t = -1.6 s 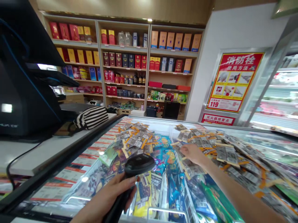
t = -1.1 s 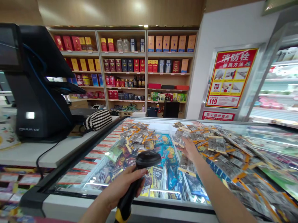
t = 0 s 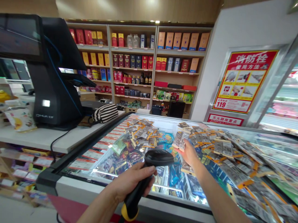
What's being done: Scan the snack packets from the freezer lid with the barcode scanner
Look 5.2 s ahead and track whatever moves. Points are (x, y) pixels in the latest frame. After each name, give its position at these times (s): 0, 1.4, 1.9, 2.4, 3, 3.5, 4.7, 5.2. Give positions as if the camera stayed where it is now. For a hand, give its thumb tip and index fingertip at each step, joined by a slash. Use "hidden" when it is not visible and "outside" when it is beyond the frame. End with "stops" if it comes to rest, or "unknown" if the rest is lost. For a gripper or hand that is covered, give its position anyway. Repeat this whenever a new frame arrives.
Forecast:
black and yellow barcode scanner: (148, 173) (125, 164) (143, 166) (152, 177) (147, 175) (148, 176) (117, 167) (141, 166)
clear snack packet with orange edges: (180, 140) (155, 135) hidden hidden hidden hidden hidden hidden
clear snack packet with orange edges: (187, 167) (187, 167) (180, 153) (180, 148) (179, 147) (181, 147) (147, 131) hidden
left hand: (153, 167)/(154, 175) (133, 160)/(132, 166) (151, 162)/(149, 169) (159, 179)/(155, 185) (153, 174)/(152, 181) (154, 176)/(151, 183) (124, 161)/(123, 168) (149, 163)/(147, 169)
right hand: (184, 139)/(181, 138) (166, 140)/(167, 138) (183, 149)/(184, 148) (183, 143)/(185, 138) (183, 141)/(185, 138) (184, 142)/(185, 140) (156, 125)/(156, 124) (219, 148)/(226, 146)

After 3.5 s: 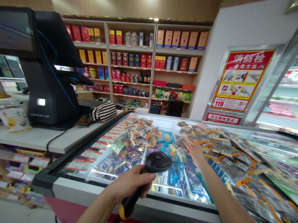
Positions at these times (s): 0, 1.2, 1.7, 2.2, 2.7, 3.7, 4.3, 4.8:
black and yellow barcode scanner: (148, 175) (116, 167) (141, 166) (149, 167) (153, 172) (132, 166) (141, 167) (143, 169)
clear snack packet with orange edges: (181, 146) (147, 130) hidden hidden hidden hidden hidden hidden
clear snack packet with orange edges: (222, 146) (222, 146) (222, 147) (201, 143) (181, 144) (156, 141) stops
clear snack packet with orange edges: hidden hidden hidden hidden hidden hidden (195, 147) (184, 151)
left hand: (155, 175)/(152, 182) (124, 161)/(123, 168) (149, 162)/(147, 168) (157, 164)/(154, 170) (161, 172)/(158, 178) (140, 163)/(137, 171) (149, 164)/(147, 171) (151, 166)/(150, 172)
right hand: (183, 141)/(184, 139) (155, 124)/(156, 123) (218, 146)/(225, 144) (202, 143)/(202, 139) (182, 141)/(183, 138) (173, 136)/(177, 135) (193, 150)/(197, 140) (183, 149)/(185, 150)

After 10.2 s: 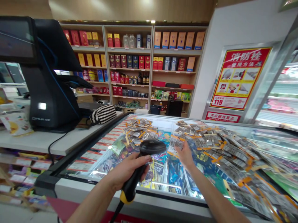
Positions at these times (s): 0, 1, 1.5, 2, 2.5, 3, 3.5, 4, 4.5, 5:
black and yellow barcode scanner: (142, 162) (139, 163) (142, 164) (139, 165) (118, 158) (134, 156) (147, 167) (152, 171) (125, 160) (136, 161)
clear snack packet with orange edges: (176, 146) (171, 147) (173, 146) (173, 148) (146, 130) hidden hidden hidden hidden hidden
clear snack packet with orange edges: hidden hidden hidden hidden hidden (180, 139) (181, 142) (179, 141) (153, 137) hidden
left hand: (150, 156)/(150, 163) (146, 157)/(147, 162) (150, 158)/(149, 166) (145, 158)/(145, 165) (125, 154)/(124, 161) (142, 151)/(139, 158) (154, 163)/(150, 171) (160, 169)/(158, 176) (134, 155)/(132, 163) (144, 158)/(141, 167)
right hand: (175, 147)/(177, 141) (174, 149)/(176, 142) (174, 149)/(177, 142) (175, 149)/(179, 143) (150, 130)/(150, 129) (180, 138)/(183, 134) (184, 139)/(188, 132) (181, 139)/(183, 136) (161, 137)/(163, 132) (184, 139)/(189, 136)

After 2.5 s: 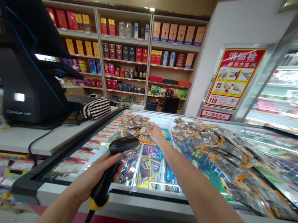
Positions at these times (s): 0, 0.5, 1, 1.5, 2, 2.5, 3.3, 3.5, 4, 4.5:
black and yellow barcode scanner: (114, 160) (132, 157) (147, 169) (152, 174) (123, 163) (135, 163) (147, 169) (150, 170) (132, 163) (129, 162)
clear snack packet with orange edges: hidden (178, 137) (180, 141) (177, 139) (151, 135) hidden hidden hidden hidden hidden
clear snack packet with orange edges: hidden hidden hidden hidden (188, 139) (185, 138) (175, 141) (174, 140) (171, 140) (154, 137)
left hand: (122, 156)/(121, 163) (141, 152)/(138, 159) (155, 165)/(150, 174) (161, 172)/(159, 179) (132, 156)/(130, 166) (143, 160)/(139, 170) (155, 166)/(151, 174) (158, 167)/(154, 176) (143, 158)/(140, 167) (139, 160)/(136, 170)
right hand: (147, 127)/(148, 126) (178, 136)/(181, 132) (183, 138)/(186, 130) (180, 137)/(182, 134) (159, 135)/(161, 130) (182, 137)/(186, 134) (177, 138)/(178, 135) (176, 137)/(175, 135) (172, 136)/(170, 133) (158, 130)/(161, 126)

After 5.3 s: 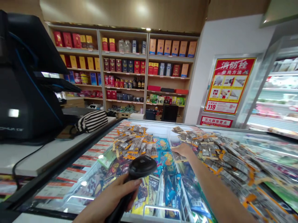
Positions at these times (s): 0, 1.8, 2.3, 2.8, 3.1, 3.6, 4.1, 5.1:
black and yellow barcode scanner: (132, 181) hidden (140, 177) (141, 196) (142, 199) (131, 191) (117, 188) (140, 194)
clear snack packet with orange edges: (177, 130) (175, 129) (186, 149) (178, 156) (174, 158) (172, 156) (149, 153) hidden
clear snack packet with orange edges: hidden hidden hidden hidden hidden hidden (186, 147) (177, 148)
right hand: (173, 147)/(178, 148) (176, 132)/(176, 129) (192, 147)/(186, 143) (181, 152)/(178, 151) (177, 152)/(176, 149) (176, 146)/(172, 144) (176, 147)/(178, 143) (179, 149)/(178, 149)

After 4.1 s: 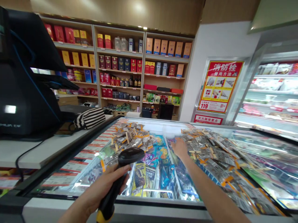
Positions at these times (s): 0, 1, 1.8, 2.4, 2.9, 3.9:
black and yellow barcode scanner: (121, 172) (140, 176) (136, 178) (116, 173) (126, 171) (136, 177)
clear snack packet with orange edges: (179, 141) (171, 141) (167, 140) (155, 139) (145, 138) (145, 138)
clear snack packet with orange edges: hidden hidden hidden hidden (188, 147) (177, 150)
left hand: (130, 165)/(127, 175) (148, 171)/(146, 178) (144, 174)/(144, 181) (126, 166)/(124, 175) (136, 166)/(133, 175) (145, 171)/(141, 178)

